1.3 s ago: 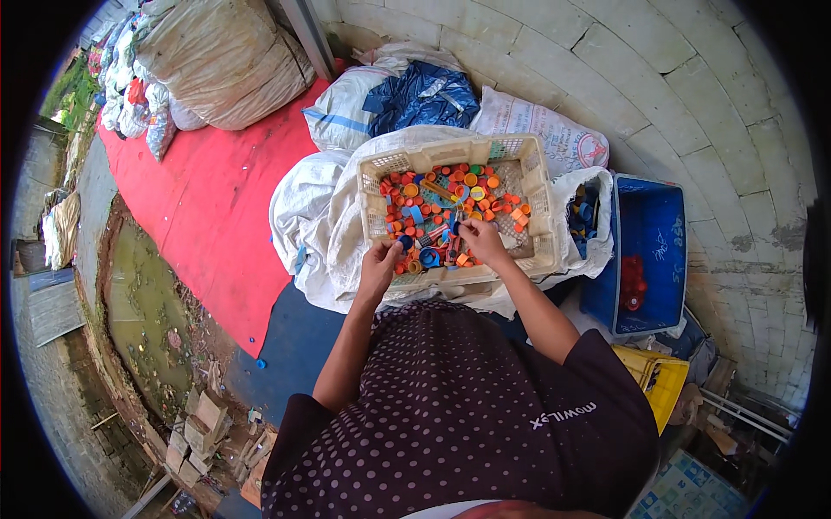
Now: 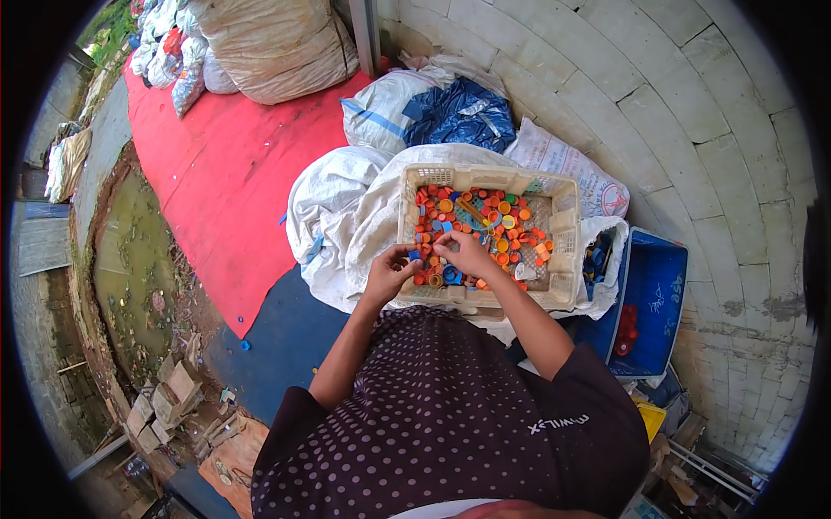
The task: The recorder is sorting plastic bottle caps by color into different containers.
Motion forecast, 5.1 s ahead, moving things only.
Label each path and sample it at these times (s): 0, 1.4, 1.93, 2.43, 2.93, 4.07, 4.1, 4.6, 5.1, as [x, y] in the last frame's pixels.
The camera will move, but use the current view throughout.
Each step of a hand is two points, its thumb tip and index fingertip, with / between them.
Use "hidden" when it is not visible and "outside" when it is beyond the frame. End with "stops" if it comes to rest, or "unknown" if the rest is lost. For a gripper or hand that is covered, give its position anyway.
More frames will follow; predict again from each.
dark blue bottle caps: [414, 256] [383, 278] [449, 306] [498, 430] [498, 460] hidden hidden [512, 278] hidden
blue bottle cap: hidden [455, 203] [490, 302] [503, 437] hidden [538, 313] [537, 309] [559, 314] [572, 395]
orange bottle cap: hidden hidden [486, 296] [507, 445] [515, 477] [534, 299] [531, 295] hidden hidden
left hand: [421, 264]/[416, 250] [388, 284]/[386, 274] [450, 318]/[453, 302] [494, 437]/[505, 427] [514, 452]/[507, 460] [524, 293]/[510, 301] [523, 285]/[510, 294] [519, 248]/[517, 281] [585, 375]/[574, 391]
right hand: [437, 249]/[441, 245] [451, 204]/[461, 198] [483, 309]/[489, 300] [498, 452]/[509, 449] [504, 481]/[519, 480] [529, 322]/[552, 302] [529, 316]/[551, 297] [551, 319]/[564, 310] [565, 407]/[576, 406]

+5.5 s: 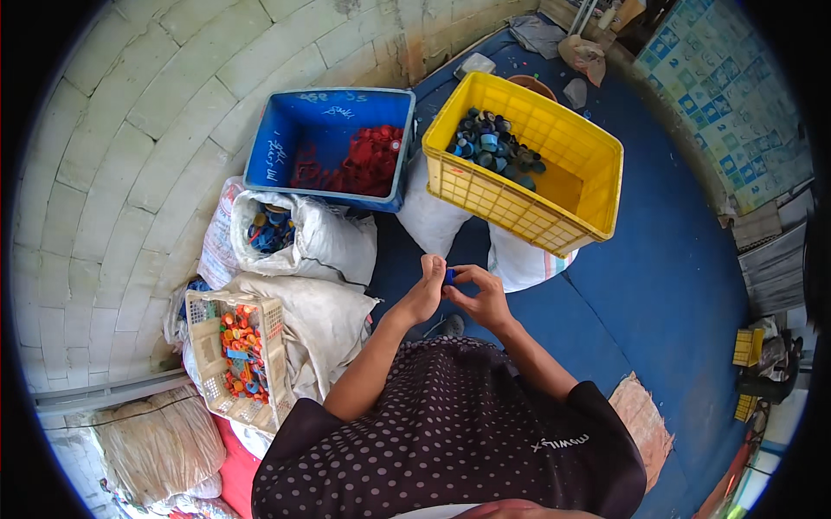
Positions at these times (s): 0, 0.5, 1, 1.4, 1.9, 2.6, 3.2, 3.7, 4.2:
blue bottle cap: [448, 276] [505, 205] [505, 117] hidden hidden hidden hidden hidden hidden
left hand: [437, 259]/[444, 264] [506, 208]/[504, 200] [507, 117]/[503, 118] [488, 118]/[478, 125] [505, 143]/[502, 149] [458, 279]/[459, 280] [362, 421]/[364, 413] [325, 458]/[330, 450] [277, 432]/[283, 425]
right hand: [448, 290]/[456, 282] [507, 216]/[512, 214] [509, 122]/[509, 123] [514, 126]/[514, 126] [515, 162]/[513, 160] [483, 271]/[479, 266] [384, 392]/[379, 386] [321, 403]/[318, 398] [250, 375]/[249, 371]

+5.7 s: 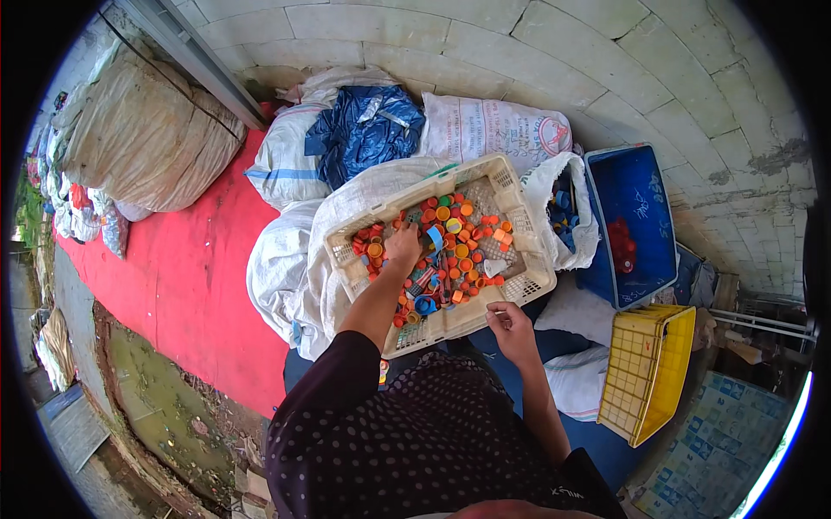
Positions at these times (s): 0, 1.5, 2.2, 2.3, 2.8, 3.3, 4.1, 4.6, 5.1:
dark blue bottle caps: hidden [460, 307] [460, 286] [462, 288] [462, 295] [463, 296] hidden hidden hidden
left hand: [420, 241]/[416, 229] [462, 328]/[462, 315] [453, 300]/[454, 285] [458, 304]/[454, 286] [461, 312]/[455, 298] [466, 311]/[461, 292] [474, 323]/[472, 301] [464, 293]/[464, 269] [462, 303]/[465, 282]
right hand: [490, 315]/[491, 308] [464, 312]/[448, 304] [464, 286]/[454, 283] [467, 288]/[456, 287] [463, 298]/[453, 298] [465, 298]/[455, 296] [471, 313]/[464, 312] [468, 286]/[466, 275] [466, 306]/[462, 287]

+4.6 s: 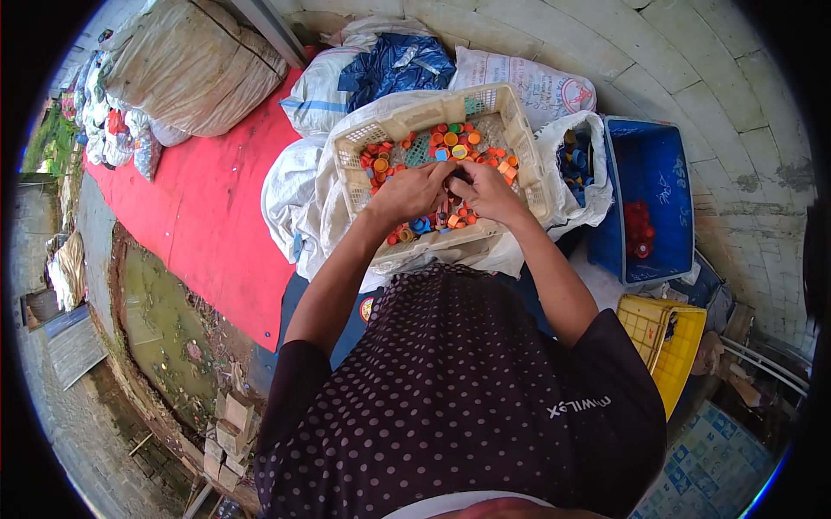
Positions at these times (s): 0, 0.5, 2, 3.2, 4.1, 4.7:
dark blue bottle caps: hidden hidden hidden [500, 178] [437, 203] [386, 223]
left hand: [446, 191]/[448, 167] [444, 203]/[448, 181] [447, 209]/[440, 198] [356, 181]/[370, 188] [438, 205]/[435, 189] [396, 226]/[382, 214]
right hand: [449, 182]/[452, 178] [446, 203]/[446, 189] [450, 208]/[446, 208] [500, 180]/[494, 168] [442, 206]/[442, 192] [472, 174]/[474, 160]

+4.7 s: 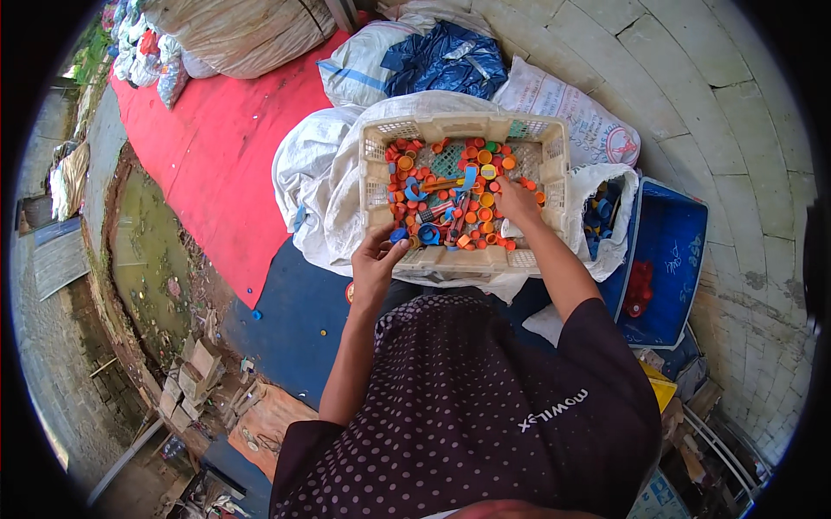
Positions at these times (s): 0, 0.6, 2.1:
dark blue bottle caps: [397, 235] [406, 263] [406, 219]
left hand: [407, 242]/[395, 223] [415, 268]/[404, 253] [417, 229]/[408, 209]
right hand: [496, 196]/[502, 182] [508, 174]/[511, 165] [497, 197]/[515, 175]

